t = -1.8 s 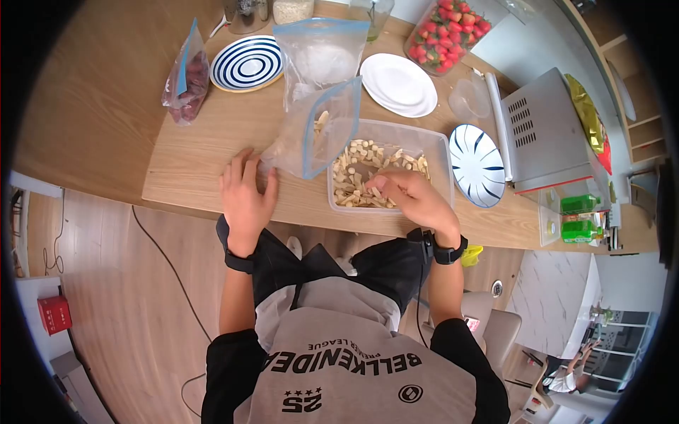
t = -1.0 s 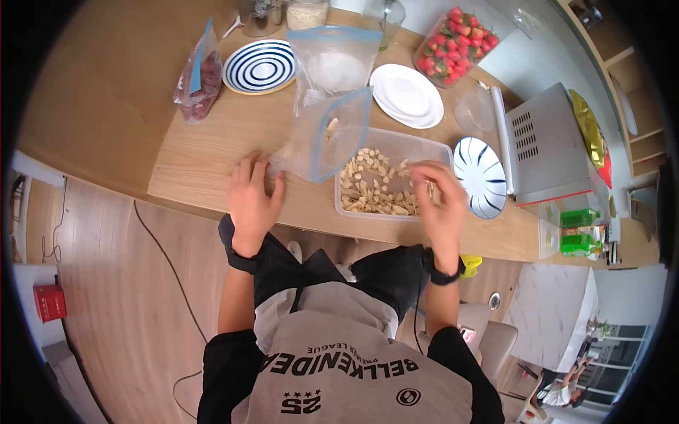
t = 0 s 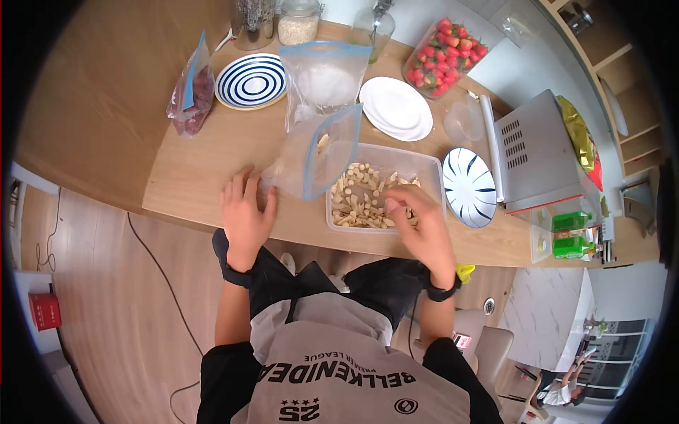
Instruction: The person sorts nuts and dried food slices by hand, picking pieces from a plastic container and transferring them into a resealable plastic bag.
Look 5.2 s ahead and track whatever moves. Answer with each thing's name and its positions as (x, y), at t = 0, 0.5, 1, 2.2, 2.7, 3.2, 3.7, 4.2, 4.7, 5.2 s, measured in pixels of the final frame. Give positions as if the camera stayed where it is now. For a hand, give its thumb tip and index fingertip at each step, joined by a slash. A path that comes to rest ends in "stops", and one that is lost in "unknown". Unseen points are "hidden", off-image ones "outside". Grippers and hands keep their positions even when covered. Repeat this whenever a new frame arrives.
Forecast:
pale dried root slice: hidden hidden hidden hidden hidden hidden (383, 141) (389, 145) (392, 142) (351, 111)
right hand: (392, 202)/(390, 193) (383, 129)/(374, 129) (373, 128)/(375, 129) (392, 141)/(395, 139) (390, 156)/(390, 138) (387, 155)/(388, 135) (394, 148)/(386, 139) (392, 149)/(395, 146) (398, 146)/(398, 142) (360, 117)/(355, 115)

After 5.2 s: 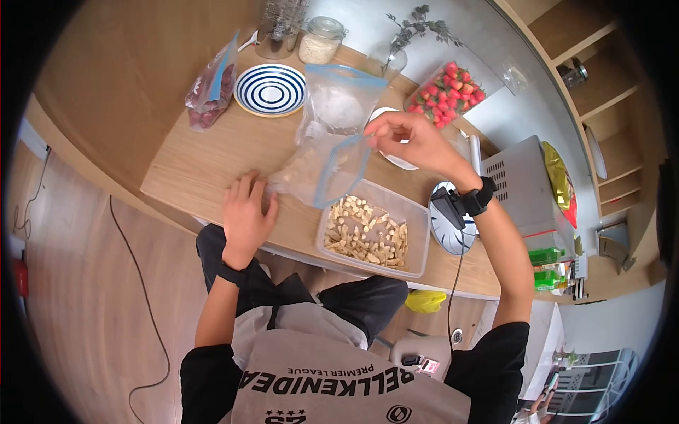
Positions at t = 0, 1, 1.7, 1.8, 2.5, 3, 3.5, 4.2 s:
long pale dried root slice: hidden hidden hidden hidden (362, 221) (373, 177) (349, 168) hidden
right hand: (375, 142)/(371, 140) (403, 197)/(397, 183) (374, 218)/(367, 204) (362, 234)/(354, 223) (373, 223)/(372, 222) (390, 186)/(382, 180) (361, 168)/(358, 161) (388, 386)/(437, 388)

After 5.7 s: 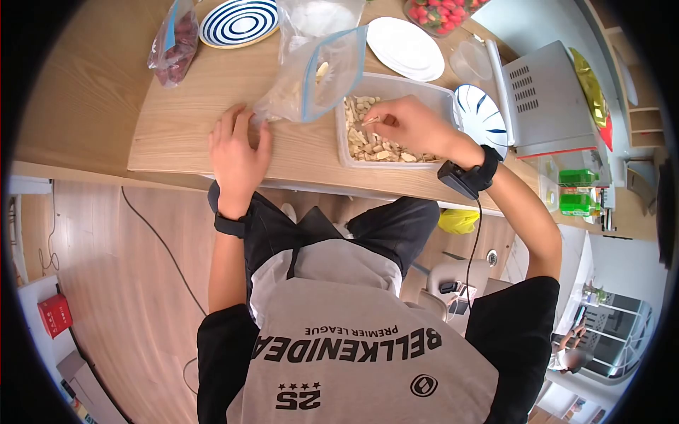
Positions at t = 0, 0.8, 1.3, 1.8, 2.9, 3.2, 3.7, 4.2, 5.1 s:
few pale dried root slices: (371, 121) (411, 104) (416, 89) (410, 65) (378, 53) (384, 46) (366, 39) hidden hidden
right hand: (371, 129)/(367, 126) (412, 89)/(402, 99) (416, 78)/(397, 76) (407, 53)/(388, 62) (356, 34)/(365, 57) (367, 29)/(341, 36) (361, 11)/(332, 16) (377, 11)/(350, 16) (424, 141)/(422, 136)

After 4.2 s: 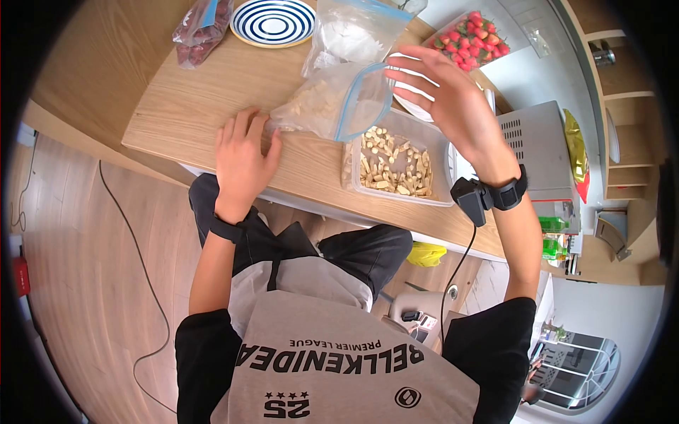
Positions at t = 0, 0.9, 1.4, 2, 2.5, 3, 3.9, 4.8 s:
right hand: (426, 59)/(398, 54) (420, 178)/(419, 173) (527, 170)/(537, 164) (429, 185)/(433, 179) (370, 159)/(369, 175) (406, 153)/(406, 152) (426, 168)/(424, 167) (396, 147)/(394, 137)

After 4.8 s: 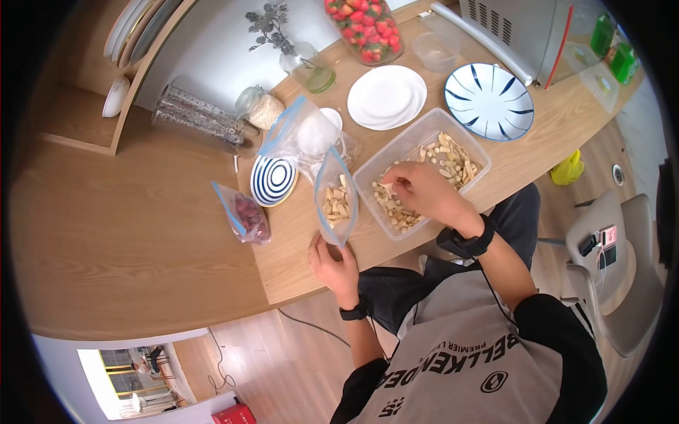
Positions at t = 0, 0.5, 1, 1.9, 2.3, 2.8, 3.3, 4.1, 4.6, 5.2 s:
small bunch of pale dried slices: (384, 183) (390, 174) (426, 160) (432, 157) (432, 160) (436, 155) (450, 131) (403, 149) (415, 160) (425, 169)
right hand: (395, 186)/(388, 181) (394, 177)/(387, 169) (419, 144)/(409, 138) (429, 137)/(412, 136) (432, 142)/(409, 141) (430, 135)/(429, 151) (464, 143)/(444, 178) (404, 154)/(410, 176) (441, 182)/(427, 168) (421, 154)/(407, 147)

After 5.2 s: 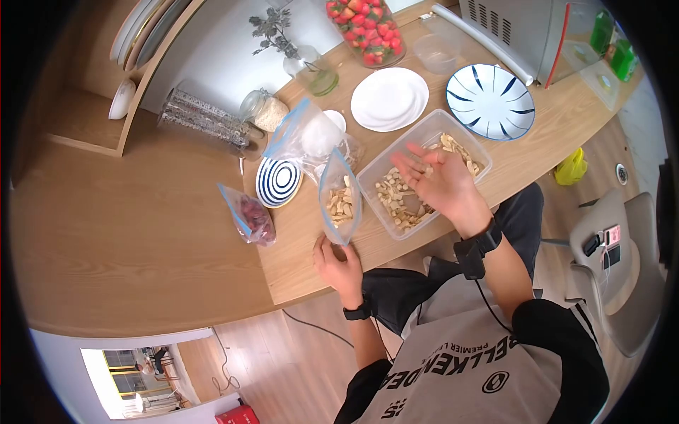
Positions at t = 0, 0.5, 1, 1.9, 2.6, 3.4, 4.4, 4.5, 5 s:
small pale dried root slice: hidden hidden hidden hidden hidden hidden (398, 163) (405, 154) (423, 151)
right hand: (423, 154)/(409, 148) (413, 155)/(393, 153) (416, 159)/(394, 152) (473, 149)/(450, 122) (609, 254)/(590, 257) (405, 201)/(394, 184) (406, 168)/(399, 164) (412, 155)/(405, 151) (420, 135)/(418, 142)

